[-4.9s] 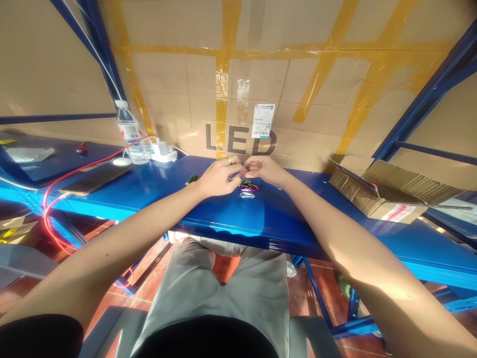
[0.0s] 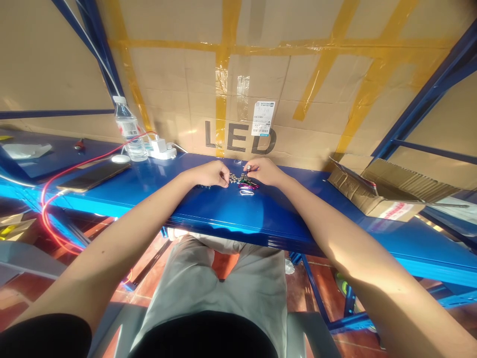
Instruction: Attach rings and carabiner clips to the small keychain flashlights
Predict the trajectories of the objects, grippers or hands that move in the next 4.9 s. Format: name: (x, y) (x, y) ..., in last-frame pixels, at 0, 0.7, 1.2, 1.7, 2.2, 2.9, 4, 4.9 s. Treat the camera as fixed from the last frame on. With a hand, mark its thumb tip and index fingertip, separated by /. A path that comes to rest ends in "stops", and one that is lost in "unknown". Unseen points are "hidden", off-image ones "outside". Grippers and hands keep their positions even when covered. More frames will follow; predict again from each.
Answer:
left hand: (228, 187)/(227, 187) (237, 169)/(239, 167) (240, 171)/(242, 170) (240, 173)/(242, 175) (238, 176)/(241, 174) (223, 174)/(227, 175) unknown

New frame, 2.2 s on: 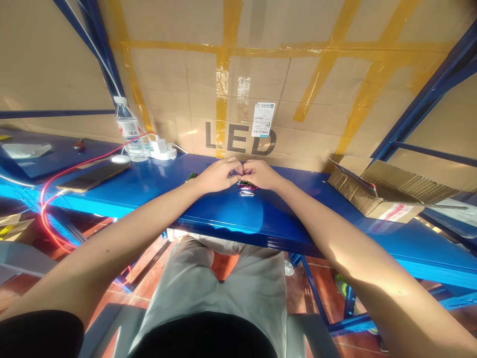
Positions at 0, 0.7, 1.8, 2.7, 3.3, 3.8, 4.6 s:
left hand: (238, 176)/(241, 175) (224, 174)/(227, 175) unknown

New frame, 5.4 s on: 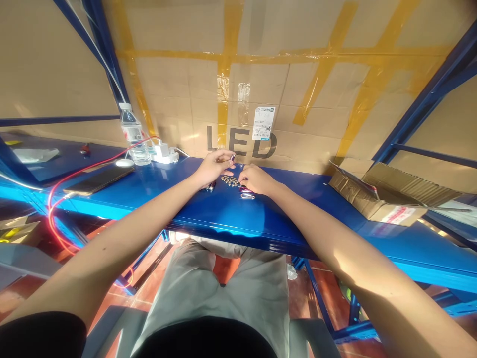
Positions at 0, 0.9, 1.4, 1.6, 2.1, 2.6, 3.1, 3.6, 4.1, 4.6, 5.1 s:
purple keychain flashlight: (230, 161) (238, 167) (238, 168) (238, 170) stops
small purple flashlight end cap: (241, 180) (243, 166) (242, 168) (243, 170) (242, 171) hidden hidden hidden hidden hidden hidden
left hand: (237, 162)/(235, 157) (241, 169)/(240, 169) (237, 167)/(234, 176) (237, 170)/(235, 176) (237, 173)/(237, 176) stops
right hand: (244, 181)/(242, 187) (245, 167)/(245, 166) (240, 170)/(244, 168) (239, 171)/(244, 170) (239, 174)/(246, 177) (238, 175)/(247, 177) (237, 172)/(247, 176) (236, 175)/(246, 177) (240, 174)/(245, 176) stops

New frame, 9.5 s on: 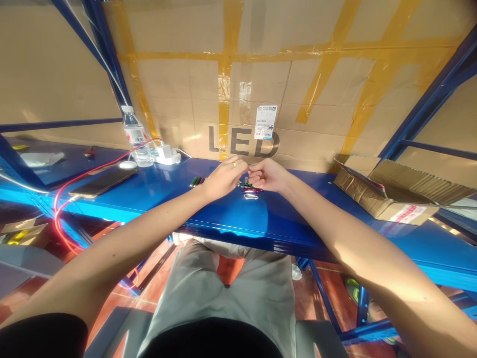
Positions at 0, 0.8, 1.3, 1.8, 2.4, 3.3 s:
purple keychain flashlight: (245, 170) (234, 161) (234, 166) (239, 170) stops
purple carabiner clip: hidden hidden (246, 187) (248, 172) stops
left hand: (243, 170)/(245, 176) (234, 163)/(237, 160) (232, 168)/(236, 167) (238, 175)/(244, 169) (242, 174)/(251, 172) (242, 174)/(252, 169)
right hand: (248, 172)/(252, 166) (250, 179)/(255, 179) (252, 193)/(258, 191) (248, 178)/(250, 178) (243, 177)/(253, 183) (248, 174)/(257, 181)

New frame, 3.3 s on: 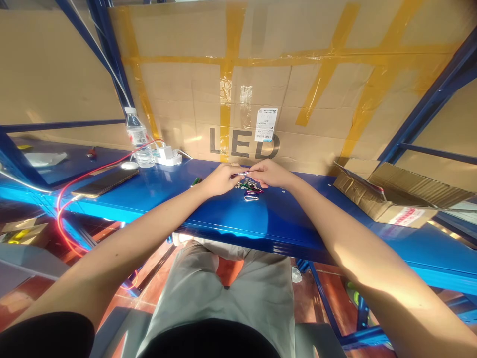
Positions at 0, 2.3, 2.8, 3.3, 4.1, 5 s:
purple keychain flashlight: (242, 174) (217, 169) (232, 194) (232, 195) (237, 176) (243, 170)
left hand: (243, 176)/(252, 171) (223, 161)/(222, 155) (213, 162)/(218, 157) (213, 162)/(218, 158) (221, 142)/(242, 155) (228, 136)/(255, 150)
right hand: (249, 176)/(257, 183) (251, 176)/(252, 179) (247, 182)/(235, 185) (237, 192)/(232, 201) (233, 177)/(234, 180) (242, 172)/(236, 173)

